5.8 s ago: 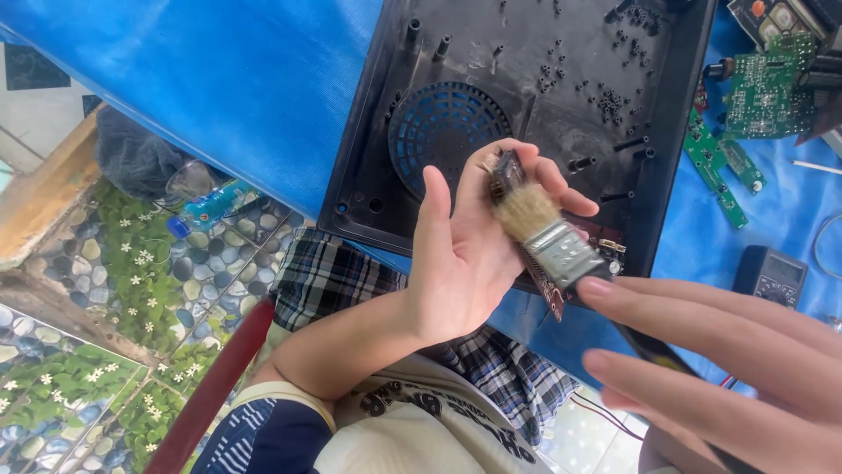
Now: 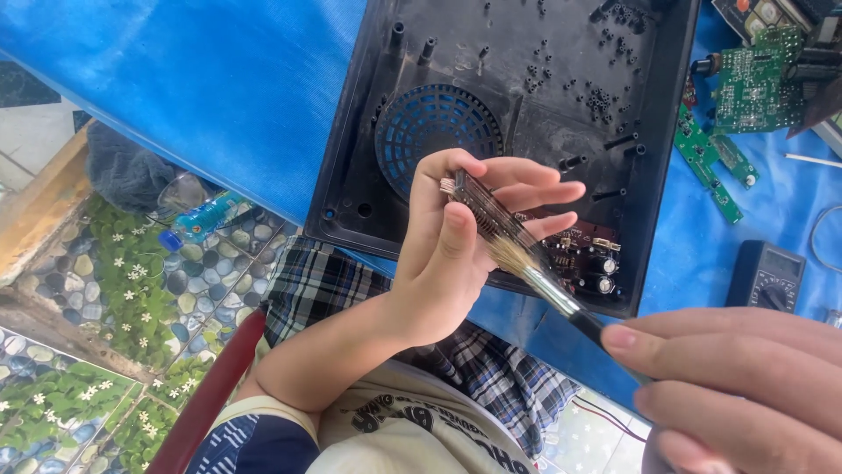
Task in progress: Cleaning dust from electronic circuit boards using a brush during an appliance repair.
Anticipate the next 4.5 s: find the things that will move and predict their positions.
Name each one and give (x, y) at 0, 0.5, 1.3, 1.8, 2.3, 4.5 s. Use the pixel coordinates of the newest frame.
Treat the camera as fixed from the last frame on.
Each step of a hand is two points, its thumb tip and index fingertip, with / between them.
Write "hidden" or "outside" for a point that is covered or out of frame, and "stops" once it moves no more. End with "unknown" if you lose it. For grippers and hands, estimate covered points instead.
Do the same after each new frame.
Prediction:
black-handled paintbrush: hidden hidden (612, 342) (607, 339) (589, 311) hidden
narrow display circuit board: (500, 224) (499, 238) (485, 241) (490, 234) (463, 223) (511, 215)
left hand: (459, 212)/(485, 184) (467, 244)/(473, 201) (435, 241)/(458, 191) (457, 236)/(480, 186) (427, 221)/(451, 172) (474, 200)/(484, 188)

